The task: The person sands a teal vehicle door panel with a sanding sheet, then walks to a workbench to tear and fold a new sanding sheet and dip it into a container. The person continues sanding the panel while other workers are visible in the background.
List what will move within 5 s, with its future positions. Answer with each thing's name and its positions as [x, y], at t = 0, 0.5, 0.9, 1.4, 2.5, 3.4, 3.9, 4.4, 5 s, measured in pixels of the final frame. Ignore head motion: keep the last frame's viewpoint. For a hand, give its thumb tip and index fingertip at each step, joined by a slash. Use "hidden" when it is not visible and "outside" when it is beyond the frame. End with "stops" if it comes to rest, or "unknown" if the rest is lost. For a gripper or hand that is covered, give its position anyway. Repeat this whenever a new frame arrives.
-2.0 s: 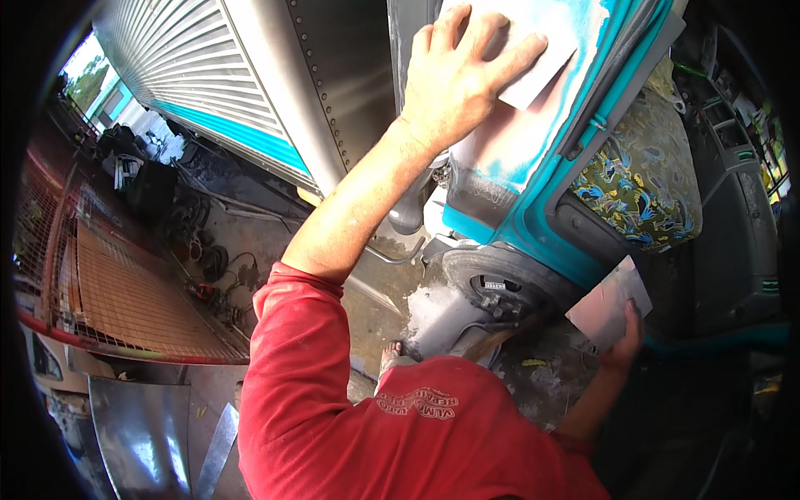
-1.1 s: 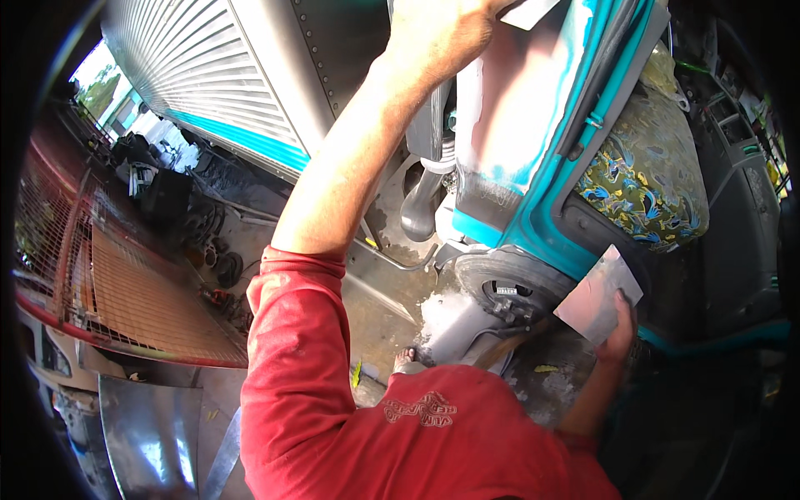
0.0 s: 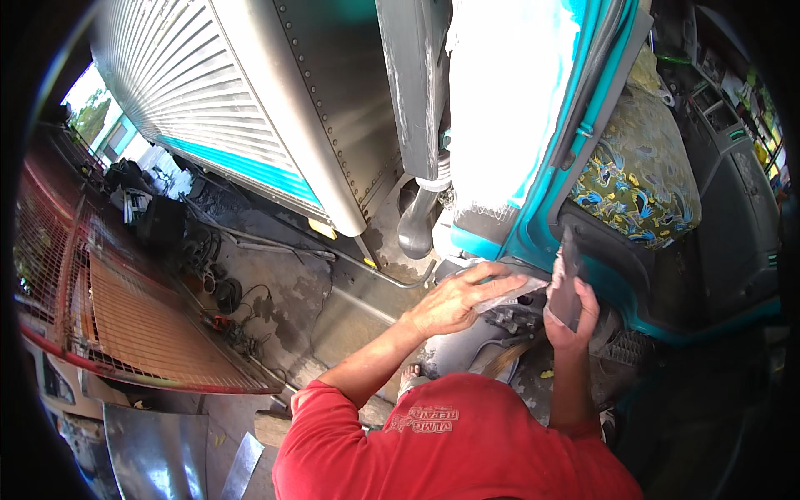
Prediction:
thin metal putty spreader: [510, 291] [412, 103] [455, 40] [441, 86] [449, 271] [480, 161] [475, 108] [460, 165] [469, 175]
metal plate with pink filler: [565, 282] [574, 300] [575, 303] [547, 295] [510, 283] [602, 298] [603, 297] [603, 304] [597, 303]
left hand: [498, 303]/[527, 278] [416, 97]/[401, 70] outside [431, 73]/[427, 63] [446, 293]/[469, 274] [494, 177]/[483, 148] [490, 128]/[472, 99] [465, 180]/[453, 157] [493, 196]/[470, 178]
right hand: [577, 286]/[574, 259] [591, 301]/[581, 276] [593, 305]/[577, 280] [564, 295]/[535, 275] [525, 280]/[515, 260] [624, 288]/[616, 277] [626, 290]/[617, 277] [627, 298]/[616, 283] [621, 293]/[608, 278]

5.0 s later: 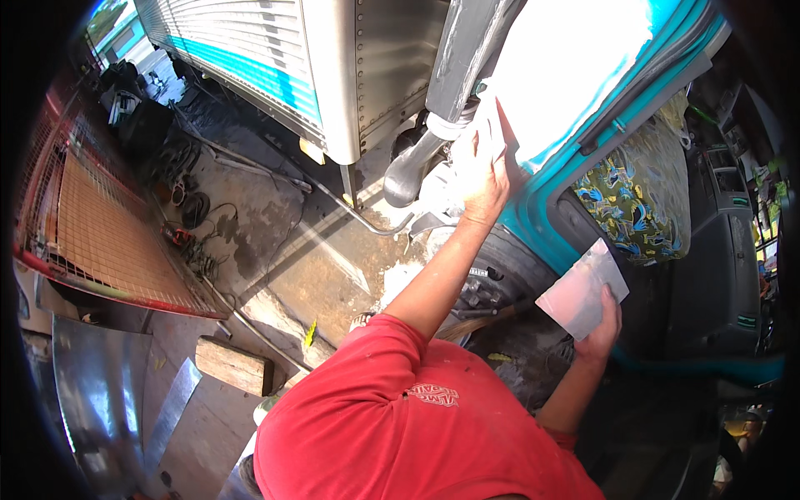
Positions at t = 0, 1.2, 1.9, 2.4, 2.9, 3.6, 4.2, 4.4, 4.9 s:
thin metal putty spreader: [492, 127] [552, 53] [594, 34] [513, 160] [600, 26] [492, 172] [473, 257] [513, 253] [611, 3]
metal plate with pink filler: [582, 290] [601, 263] [585, 286] [587, 291] [579, 291] [581, 294] [550, 283] [552, 262] [571, 276]
left hand: [510, 155]/[492, 131] [521, 64]/[576, 62] [573, 36]/[608, 26] [493, 166]/[534, 150] [579, 7]/[622, 3] [483, 178]/[512, 172] [459, 265]/[497, 258] [479, 261]/[531, 266] [588, 4]/[623, 2]
right hand: [609, 286]/[597, 269] [634, 267]/[622, 249] [615, 288]/[603, 273] [616, 291]/[605, 276] [608, 293]/[597, 278] [606, 292]/[596, 276] [565, 284]/[554, 262] [572, 264]/[563, 253] [596, 281]/[590, 266]

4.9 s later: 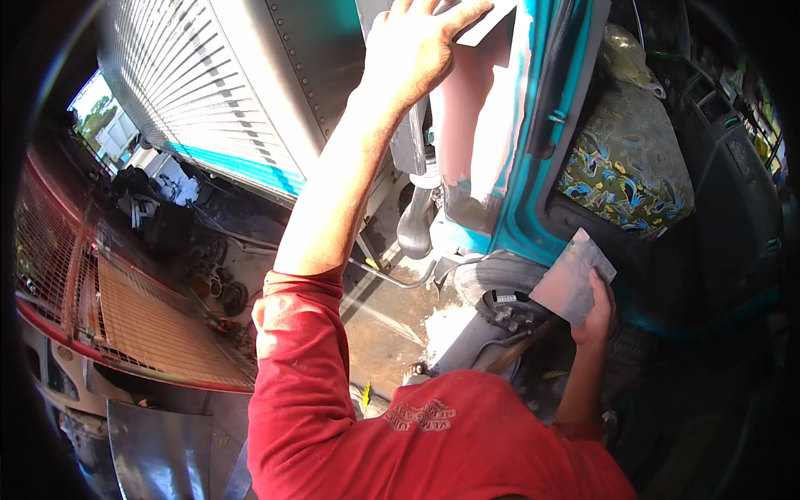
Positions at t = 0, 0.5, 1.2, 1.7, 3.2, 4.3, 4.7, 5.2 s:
thin metal putty spreader: [472, 15] [493, 54] [471, 160] [491, 81] [494, 283] [485, 21] [483, 138] [475, 214]
metal plate with pink filler: [572, 278] [577, 282] [580, 284] [581, 287] [550, 246] [585, 264] [582, 272] [578, 278]
left hand: [453, 31]/[483, 5] [463, 53]/[503, 27] [458, 174]/[493, 146] [473, 94]/[509, 65] [467, 288]/[509, 275] [462, 23]/outside [476, 158]/[504, 130] [462, 222]/[491, 197]
right hand: [596, 273]/[590, 261] [600, 278]/[591, 266] [601, 278]/[592, 267] [602, 283]/[593, 273] [577, 237]/[565, 227] [614, 255]/[601, 246] [608, 263]/[596, 254] [603, 267]/[591, 259]

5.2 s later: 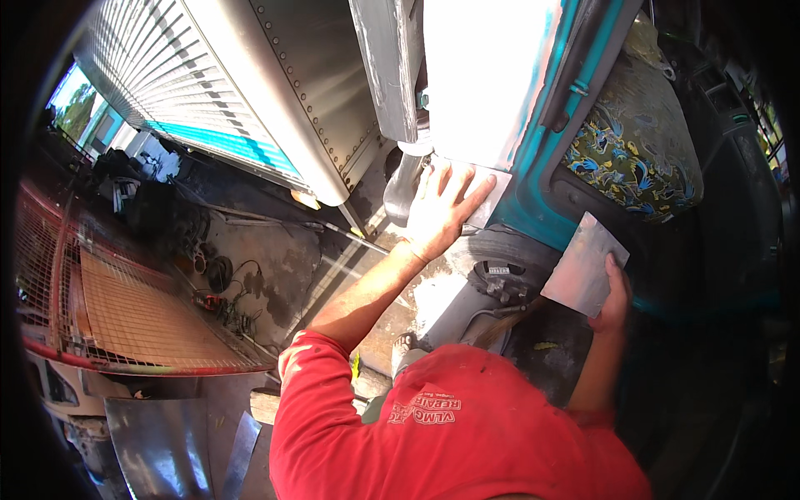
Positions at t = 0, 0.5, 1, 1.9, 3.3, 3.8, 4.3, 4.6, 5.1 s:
thin metal putty spreader: [475, 191] outside [481, 166] [479, 281] [483, 203] [496, 9] [498, 159] [521, 264] [508, 295]
metal plate with pink filler: [585, 265] [575, 262] [581, 261] [551, 281] [557, 279] [568, 285] [571, 298] [540, 285] [540, 236]
left hand: [460, 199]/[496, 173] outside [466, 176]/[499, 156] [465, 294]/[502, 273] [481, 223]/[500, 193] outside [489, 158]/[501, 141] [510, 275]/[533, 250] [472, 304]/[515, 291]
right hand: [613, 257]/[599, 246] [603, 255]/[591, 244] [606, 254]/[594, 242] [568, 278]/[558, 260] [576, 272]/[565, 258] [586, 289]/[568, 265] [589, 299]/[573, 276] [560, 283]/[548, 267] [557, 234]/[543, 228]

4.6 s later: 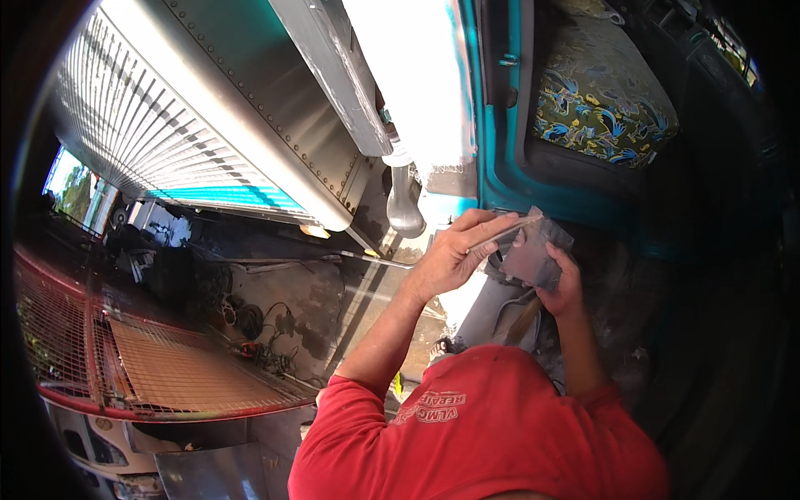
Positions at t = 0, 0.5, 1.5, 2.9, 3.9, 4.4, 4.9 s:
thin metal putty spreader: [502, 231] [494, 259] [405, 1] outside [453, 202] [343, 102] [353, 46]
metal plate with pink filler: [536, 251] [515, 202] [589, 204] [584, 227] [542, 223] [546, 214] [570, 241]
left hand: [496, 244]/[509, 216] [465, 277]/[497, 253] [389, 7]/outside outside [444, 228]/[450, 182] [343, 129]/[336, 107] [325, 4]/outside
right hand: [555, 244]/[541, 233] [528, 195]/[518, 196] [616, 189]/[602, 180] [607, 214]/[593, 205] [557, 208]/[544, 200] [565, 210]/[553, 187] [588, 238]/[577, 218]

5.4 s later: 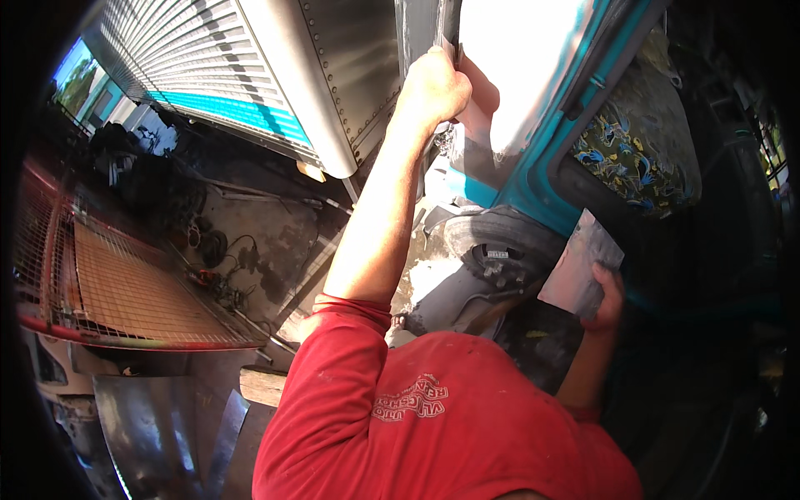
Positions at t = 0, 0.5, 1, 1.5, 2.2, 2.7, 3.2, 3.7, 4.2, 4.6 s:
thin metal putty spreader: [448, 52] [446, 195] [446, 219] [453, 47] [470, 202] [458, 214] [436, 61] [470, 71] [451, 53] [469, 123]
metal plate with pink filler: [581, 265] [522, 247] [546, 231] [559, 268] [517, 222] [517, 184] [565, 209] [588, 237] [583, 230] [563, 228]
left hand: [451, 76]/[443, 66] [436, 179]/[446, 169] [440, 217]/[444, 211] [455, 78]/[450, 60] [449, 221]/[465, 203] [450, 231]/[468, 218] [436, 78]/[437, 54] [470, 86]/[467, 49] [454, 69]/[453, 45] [456, 149]/[467, 118]
right hand: [600, 270]/[588, 247] [537, 239]/[520, 225] [564, 222]/[545, 204] [579, 263]/[559, 244] [531, 218]/[524, 202] [515, 186]/[517, 167] [573, 207]/[577, 188] [595, 236]/[600, 219] [590, 229]/[594, 212] [576, 226]/[577, 210]

